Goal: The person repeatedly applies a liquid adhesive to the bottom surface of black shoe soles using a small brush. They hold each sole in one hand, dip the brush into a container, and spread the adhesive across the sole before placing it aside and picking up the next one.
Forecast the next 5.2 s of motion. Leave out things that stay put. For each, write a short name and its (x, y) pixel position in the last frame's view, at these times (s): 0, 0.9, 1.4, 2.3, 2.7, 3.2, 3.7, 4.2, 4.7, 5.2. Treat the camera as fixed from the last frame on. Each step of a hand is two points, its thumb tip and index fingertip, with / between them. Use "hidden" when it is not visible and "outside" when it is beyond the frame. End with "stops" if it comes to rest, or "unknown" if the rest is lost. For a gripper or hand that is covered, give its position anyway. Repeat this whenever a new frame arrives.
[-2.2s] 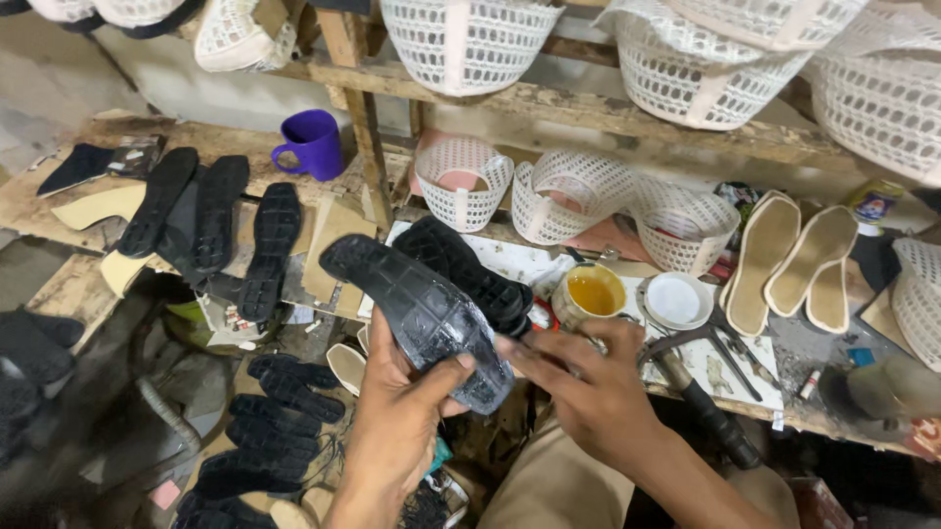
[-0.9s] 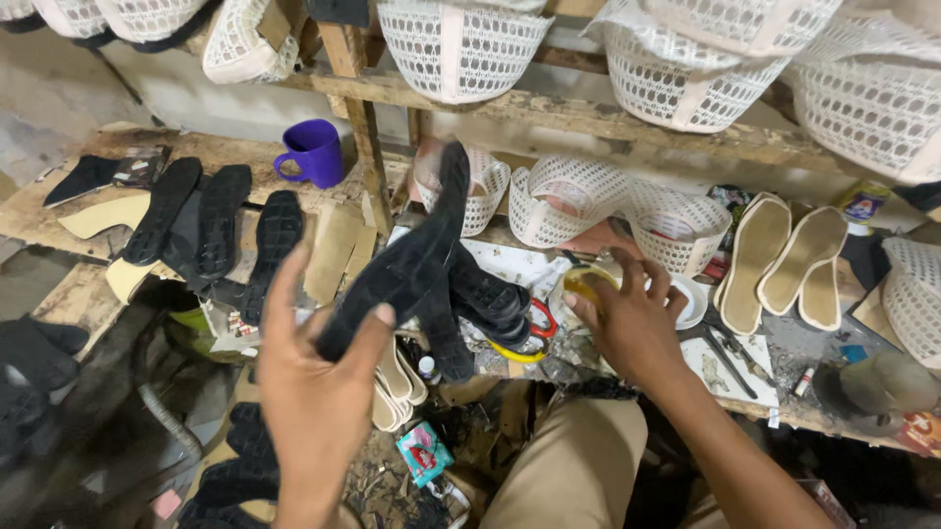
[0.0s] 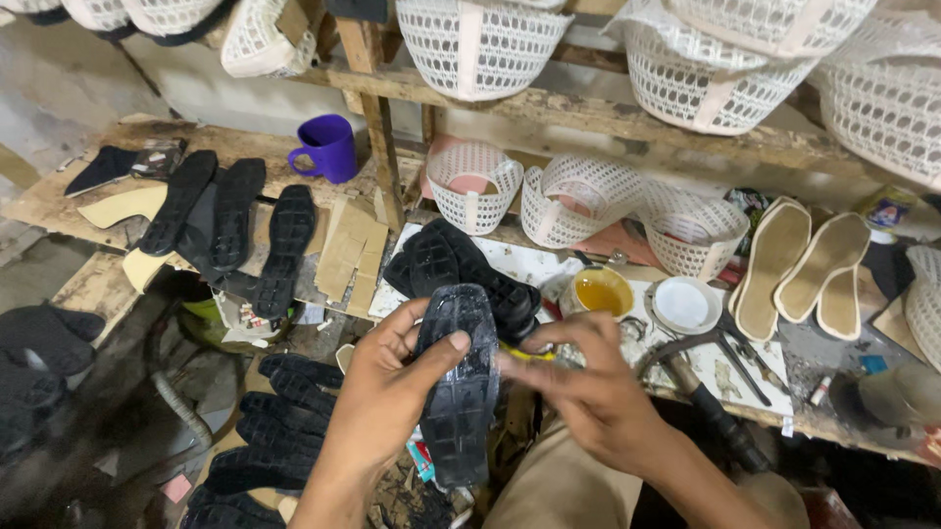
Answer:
black shoe sole: (459, 382) (463, 356) (471, 362) (444, 353) (435, 340) (327, 365) (295, 326) (327, 283) (336, 247) (336, 247)
black shoe sole: (434, 267) (434, 267) (434, 267) (434, 267) (434, 267) (434, 267) (434, 267) (434, 267) (434, 267) (433, 298)
left hand: (461, 339)/(463, 311) (458, 353)/(444, 295) (462, 384)/(444, 302) (443, 354)/(431, 297) (428, 334)/(421, 308) (366, 361)/(356, 338) (329, 326)/(315, 295) (349, 290)/(344, 257) (373, 291)/(353, 276) (450, 349)/(450, 337)
right hand: (537, 383)/(497, 356) (538, 407)/(489, 414) (552, 362)/(506, 360) (536, 420)/(493, 419) (522, 403)/(512, 326) (569, 399)/(516, 365) (555, 397)/(528, 356) (563, 403)/(541, 358) (553, 406)/(529, 357) (579, 313)/(592, 280)

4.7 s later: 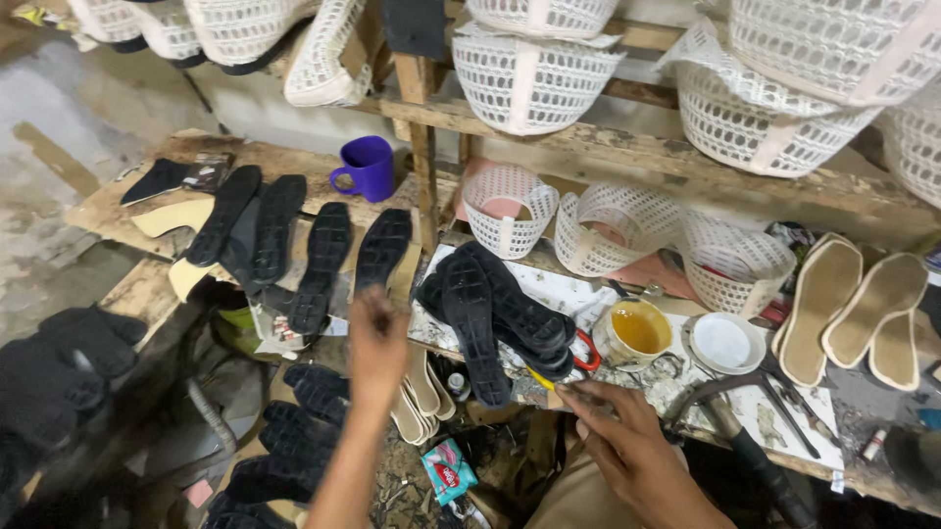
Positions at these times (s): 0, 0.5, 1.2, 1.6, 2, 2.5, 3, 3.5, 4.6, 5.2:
black shoe sole: (473, 323) (482, 337) (533, 383) hidden hidden hidden hidden (529, 390) hidden hidden
left hand: (404, 310)/(385, 294) (477, 373)/(477, 361) (513, 381)/(521, 355) (517, 387)/(534, 363) (516, 389)/(530, 358) (530, 416)/(533, 361) (507, 384)/(446, 328) (499, 379)/(432, 330) (494, 404)/(487, 348) (491, 418)/(475, 363)
right hand: (583, 441)/(559, 388) (612, 345)/(626, 311) (620, 369)/(602, 341) (593, 409)/(560, 382) (588, 432)/(554, 392) (599, 412)/(547, 395) (584, 441)/(546, 427) (573, 452)/(538, 409) (579, 413)/(534, 397) (583, 393)/(585, 318)

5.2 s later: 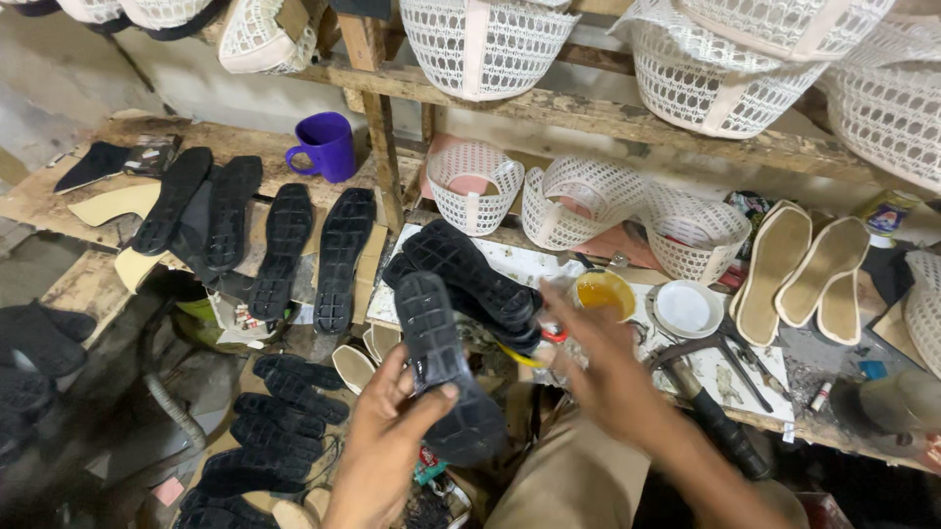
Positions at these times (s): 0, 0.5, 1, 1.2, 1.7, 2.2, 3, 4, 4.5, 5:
black shoe sole: (444, 367) (460, 409) (491, 420) (485, 416) (475, 410) (465, 395) (484, 391) (445, 371) (423, 359) (405, 350)
left hand: (461, 392)/(444, 340) (459, 432)/(445, 355) (484, 457)/(480, 362) (476, 453)/(473, 360) (471, 430)/(463, 353) (465, 421)/(449, 354) (486, 423)/(479, 349) (448, 377)/(433, 327) (446, 376)/(411, 330) (448, 372)/(382, 320)
right hand: (551, 364)/(551, 290) (602, 307)/(601, 298) (565, 365)/(498, 354) (573, 366)/(522, 346) (568, 392)/(516, 380) (600, 299)/(606, 305) (546, 388)/(511, 390) (536, 413)/(504, 390) (518, 435)/(498, 405) (519, 444)/(486, 403)

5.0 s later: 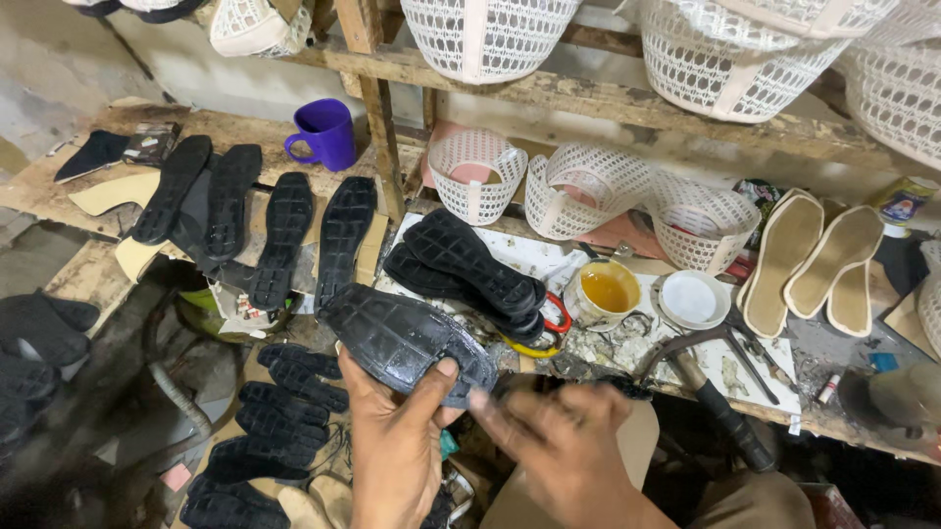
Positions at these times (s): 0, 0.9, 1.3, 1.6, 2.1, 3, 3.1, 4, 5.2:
black shoe sole: (404, 341) (372, 323) (456, 392) (448, 401) (447, 354) (384, 381) (359, 379) (173, 199) (174, 206)
black shoe sole: (473, 263) (473, 263) (473, 263) (473, 263) (473, 263) (473, 263) (473, 263) (473, 263) (381, 348)
left hand: (448, 363)/(382, 311) (366, 330)/(320, 276) (453, 374)/(465, 342) (439, 365)/(446, 330) (464, 378)/(455, 341) (361, 355)/(351, 344) (351, 362)/(350, 339) (99, 153)/(22, 137) (418, 359)/(432, 340)
right hand: (520, 435)/(487, 395) (594, 312)/(616, 303) (521, 385)/(484, 354) (529, 385)/(483, 371) (505, 386)/(525, 302) (554, 397)/(508, 357) (544, 395)/(515, 351) (518, 355)/(521, 291) (498, 386)/(498, 322)

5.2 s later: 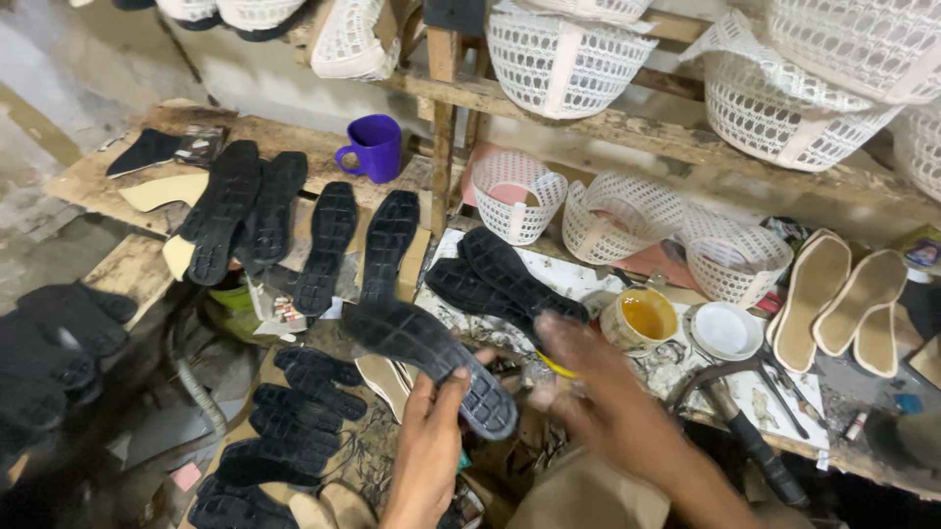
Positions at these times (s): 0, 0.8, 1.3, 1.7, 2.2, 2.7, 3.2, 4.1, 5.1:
black shoe sole: (434, 360) (497, 350) (531, 376) (532, 373) (543, 370) (536, 365) (535, 376) (430, 353) (494, 424)
left hand: (459, 372)/(470, 355) (521, 394)/(511, 357) (538, 394)/(507, 372) (539, 385)/(527, 360) (536, 382)/(533, 358) (538, 373)/(547, 353) (529, 374)/(531, 342) (502, 371)/(409, 329) (487, 404)/(474, 352)
right hand: (542, 405)/(548, 342) (643, 343)/(643, 331) (642, 342)/(648, 330) (634, 337)/(643, 325) (641, 361)/(627, 336) (617, 418)/(586, 393) (604, 395)/(566, 370) (564, 434)/(535, 398) (570, 408)/(526, 398)

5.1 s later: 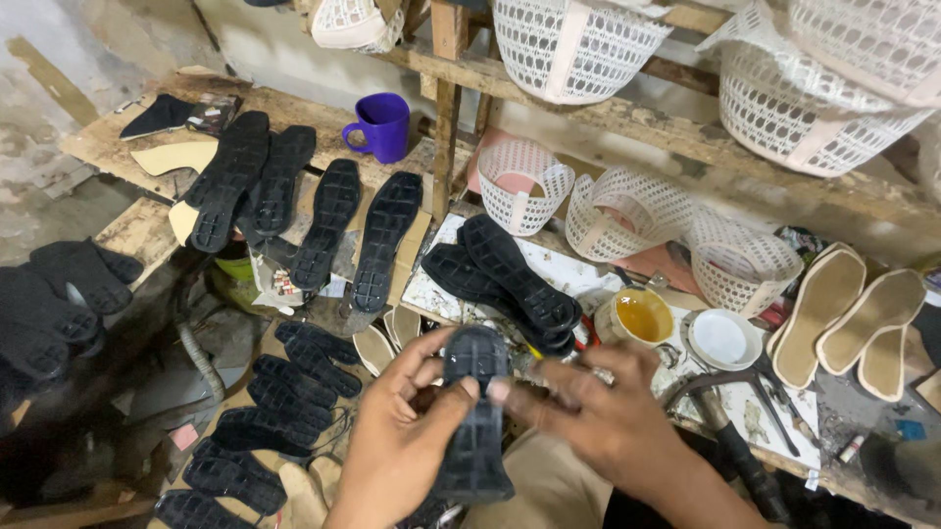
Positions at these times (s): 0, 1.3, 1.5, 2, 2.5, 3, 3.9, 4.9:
black shoe sole: (473, 411) (516, 401) (513, 403) (495, 395) (487, 367) (458, 335) (414, 300) (471, 387)
left hand: (468, 391)/(461, 339) (513, 421)/(517, 372) (512, 422)/(518, 373) (492, 384)/(494, 342) (483, 377)/(473, 329) (476, 356)/(449, 305) (440, 320)/(365, 264) (467, 342)/(472, 311)
right hand: (552, 402)/(506, 388) (584, 374)/(564, 326) (572, 389)/(537, 358) (572, 403)/(524, 397) (577, 387)/(532, 363) (561, 383)/(513, 364) (526, 408)/(492, 357) (562, 379)/(504, 374)

